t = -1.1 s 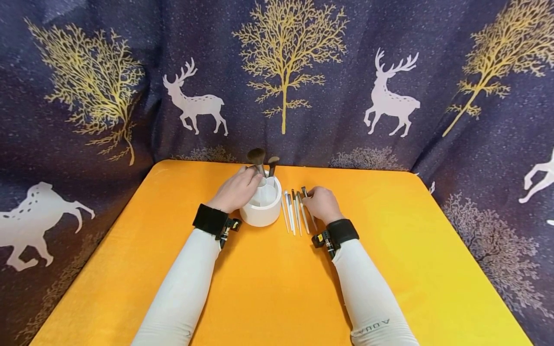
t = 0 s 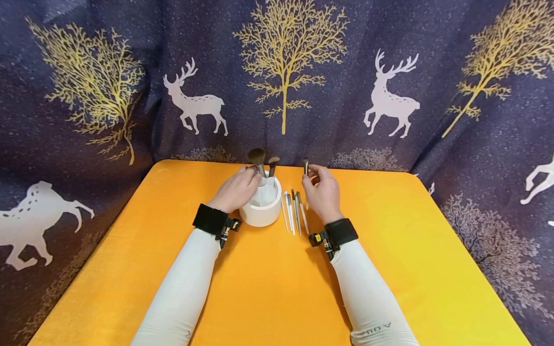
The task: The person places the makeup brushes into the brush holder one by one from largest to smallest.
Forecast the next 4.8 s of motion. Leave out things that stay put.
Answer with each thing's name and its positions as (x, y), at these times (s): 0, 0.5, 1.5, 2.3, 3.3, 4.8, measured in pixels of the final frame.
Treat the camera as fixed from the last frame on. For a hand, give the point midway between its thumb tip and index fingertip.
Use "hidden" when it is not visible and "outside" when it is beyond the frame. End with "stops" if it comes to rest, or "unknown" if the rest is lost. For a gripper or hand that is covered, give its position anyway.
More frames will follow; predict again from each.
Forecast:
small makeup brush with wide dark bristles: (306, 180) (304, 173) (295, 171) (287, 173) (269, 180) (269, 180)
right hand: (306, 171) (304, 167) (298, 163) (292, 166) (285, 168) (301, 172)

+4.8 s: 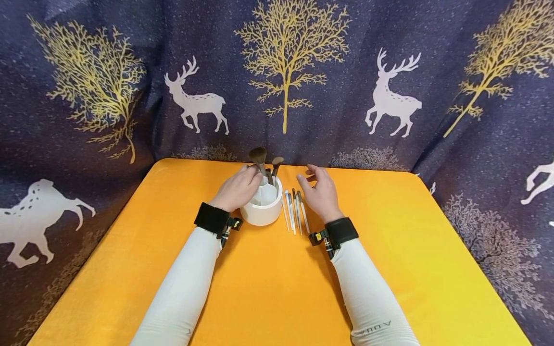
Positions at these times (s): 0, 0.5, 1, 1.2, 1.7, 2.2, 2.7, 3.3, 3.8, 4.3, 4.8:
right hand: (302, 171) (305, 176) (305, 185) (304, 189) (302, 195) (299, 203) (299, 208) (299, 208) (297, 207) (299, 205) (300, 203)

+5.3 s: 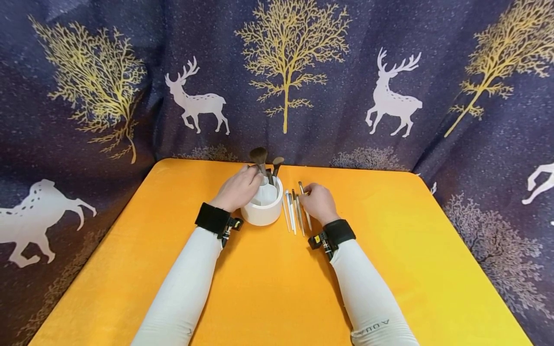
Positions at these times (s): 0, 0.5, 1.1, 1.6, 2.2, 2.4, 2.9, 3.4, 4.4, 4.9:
thin makeup brush with dark tip: (306, 206) (305, 193) (301, 182) (299, 176) (298, 173) (298, 172) (293, 173) (290, 174) (281, 190) (281, 190)
right hand: (302, 195) (302, 182) (299, 172) (298, 167) (300, 162) (300, 162) (297, 163) (295, 165) stops

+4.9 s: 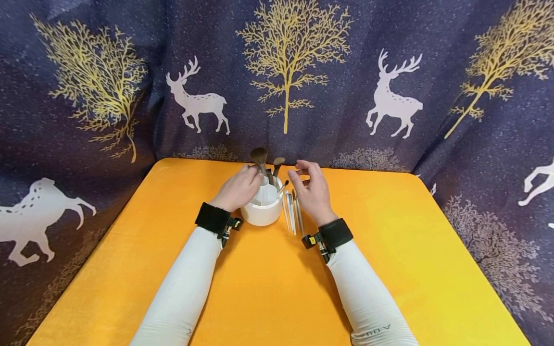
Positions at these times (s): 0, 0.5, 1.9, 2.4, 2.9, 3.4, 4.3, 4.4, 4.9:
right hand: (293, 167) (297, 166) (299, 193) (297, 203) (296, 207) stops

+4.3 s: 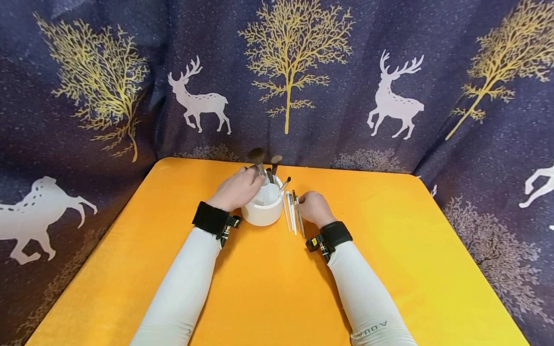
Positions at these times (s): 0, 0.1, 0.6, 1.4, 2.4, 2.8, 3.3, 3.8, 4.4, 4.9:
thin makeup brush with pale tip: (300, 217) (300, 217) (300, 218) (301, 217) (300, 217) (302, 216) (304, 213) (305, 209) (305, 195) (306, 188)
right hand: (297, 209) (297, 209) (297, 209) (296, 206) (301, 210) (299, 208) (299, 205) (301, 194) (303, 182) (306, 175)

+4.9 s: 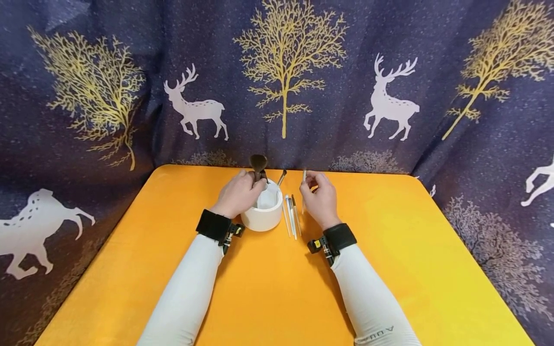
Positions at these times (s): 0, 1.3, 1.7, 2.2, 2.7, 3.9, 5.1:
thin makeup brush with pale tip: (304, 191) (295, 181) (290, 182) (286, 185) (281, 188) stops
right hand: (304, 179) (300, 170) (296, 172) (292, 174) (289, 174) (299, 179) (294, 202)

